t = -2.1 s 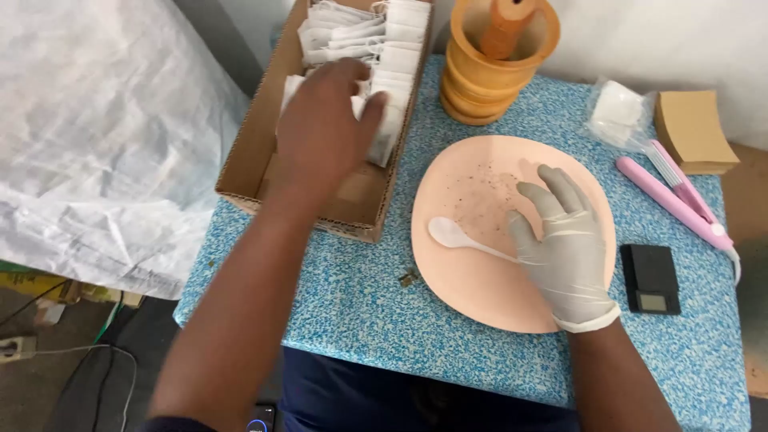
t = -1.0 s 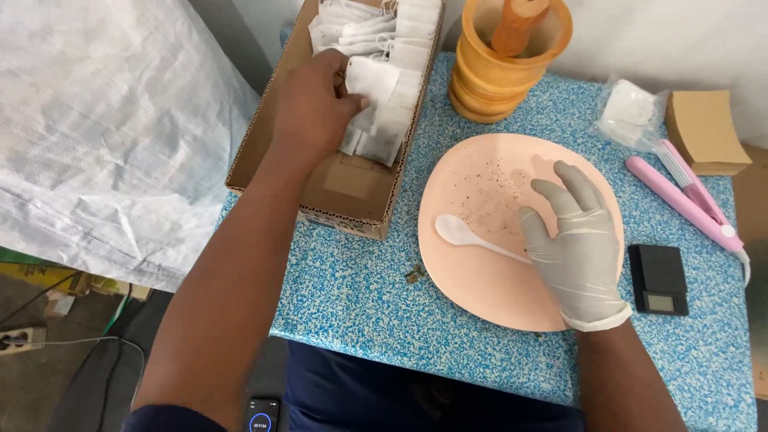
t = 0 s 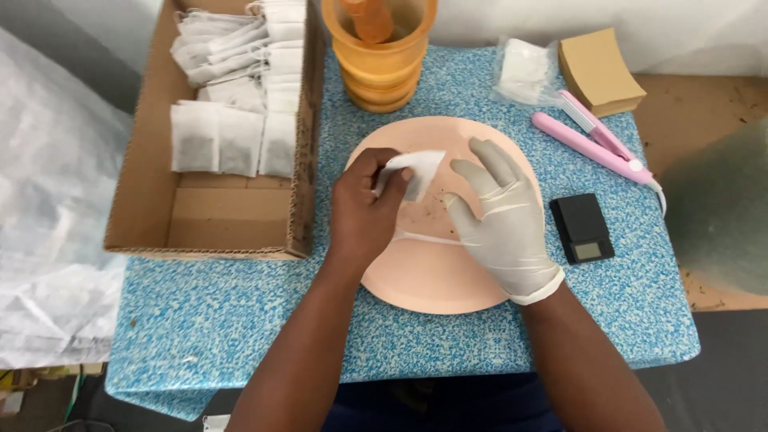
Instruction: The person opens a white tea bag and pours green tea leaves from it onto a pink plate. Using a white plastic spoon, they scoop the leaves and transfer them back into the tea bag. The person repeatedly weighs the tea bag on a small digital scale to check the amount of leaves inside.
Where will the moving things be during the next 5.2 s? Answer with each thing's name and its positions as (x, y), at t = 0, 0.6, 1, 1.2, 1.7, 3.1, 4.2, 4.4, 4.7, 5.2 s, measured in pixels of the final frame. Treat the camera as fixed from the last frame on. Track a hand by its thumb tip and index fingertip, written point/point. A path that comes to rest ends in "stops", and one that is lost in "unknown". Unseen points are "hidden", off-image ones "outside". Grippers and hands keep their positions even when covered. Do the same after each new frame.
small black digital scale: (582, 228) (582, 228) (582, 228) (582, 228) (629, 208) (593, 213) (598, 206) stops
right hand: (450, 194)/(452, 161) (457, 192)/(461, 159) (565, 196)/(577, 164) (582, 248)/(621, 193) (661, 225)/(667, 188) (630, 248)/(643, 211) (594, 230)/(631, 193) (575, 229)/(597, 196) (514, 204)/(521, 170) (505, 214)/(500, 193)

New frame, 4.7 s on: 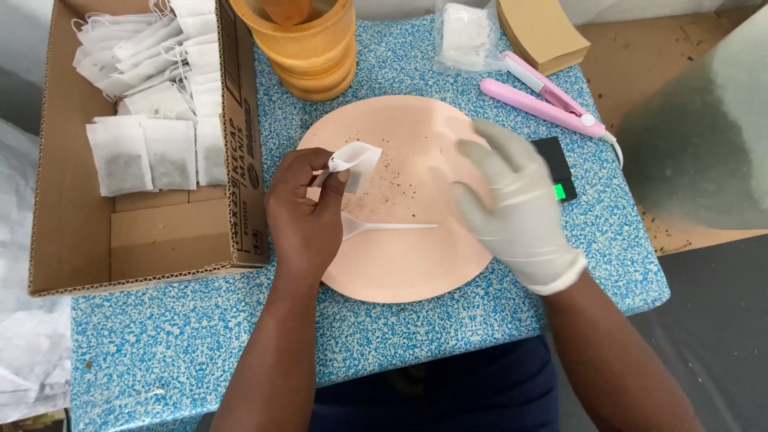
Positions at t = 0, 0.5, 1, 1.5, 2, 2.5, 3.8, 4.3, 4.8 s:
right hand: (461, 180)/(461, 145) (455, 192)/(445, 172) (449, 193)/(440, 176) (447, 195)/(439, 170) (437, 193)/(431, 166) (439, 195)/(435, 165) (423, 177)/(427, 139) (420, 184)/(425, 151) (419, 189)/(423, 157)

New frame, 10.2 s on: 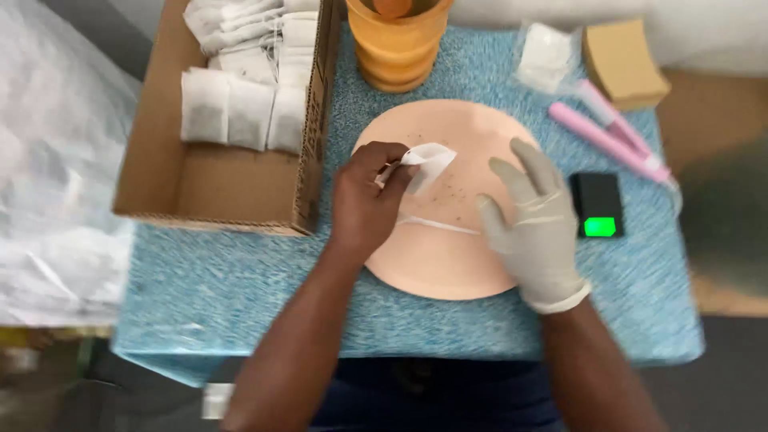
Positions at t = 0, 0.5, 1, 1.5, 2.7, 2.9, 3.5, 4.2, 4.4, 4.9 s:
white tea bag: (430, 164) (430, 167) (430, 168) (429, 168) (431, 168) (432, 168) (432, 169) (463, 188) (465, 191) (463, 181)
left hand: (412, 164)/(408, 156) (412, 168)/(409, 161) (412, 170)/(409, 164) (412, 169)/(409, 162) (412, 169)/(410, 165) (412, 168)/(410, 165) (414, 169)/(412, 166) (454, 192)/(443, 170) (455, 197)/(452, 184) (459, 208)/(454, 187)
right hand: (483, 196)/(493, 162) (486, 190)/(493, 159) (484, 192)/(493, 158) (483, 192)/(493, 160) (485, 194)/(492, 162) (485, 193)/(493, 161) (485, 193)/(494, 160) (474, 185)/(474, 169) (474, 183)/(474, 168) (469, 192)/(472, 173)

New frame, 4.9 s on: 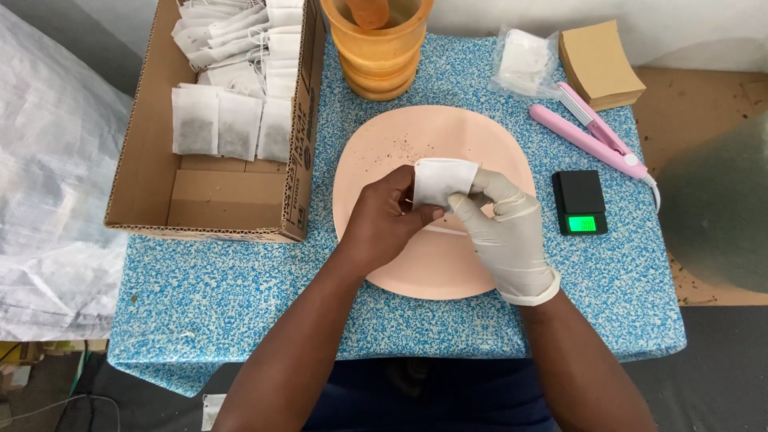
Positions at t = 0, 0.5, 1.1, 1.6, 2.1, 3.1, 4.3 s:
white tea bag: (444, 182) (558, 162) (597, 179) (587, 182) (590, 184) (590, 184) (611, 169)
left hand: (439, 209)/(435, 188) (432, 197)/(427, 178) (428, 193)/(428, 180) stops
right hand: (448, 193)/(451, 175) (544, 165)/(562, 142) (604, 191)/(617, 163) (601, 191)/(616, 162) (669, 180)/(668, 169) (635, 181)/(637, 171) (636, 180)/(658, 165)

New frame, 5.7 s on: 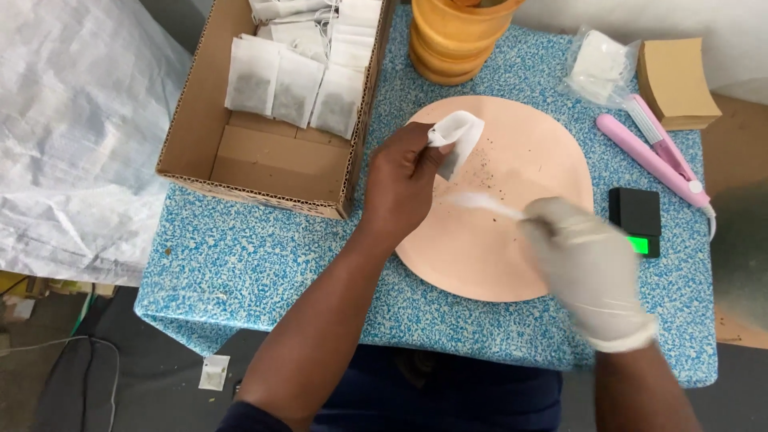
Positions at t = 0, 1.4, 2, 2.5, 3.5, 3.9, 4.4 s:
white tea bag: (455, 142) (495, 192) (495, 148) (505, 158) stops
white plastic spoon: (500, 208) (566, 197) (601, 156) (583, 159) (573, 163) stops
left hand: (441, 142)/(446, 154) (486, 186)/(497, 173) (474, 169)/(468, 130) (474, 173)/(477, 141) stops
right hand: (526, 228)/(525, 215) (568, 200)/(550, 190) (611, 149)/(610, 144) (598, 148)/(594, 147) (590, 153)/(583, 153) (586, 153)/(584, 155) (594, 150)/(589, 153)

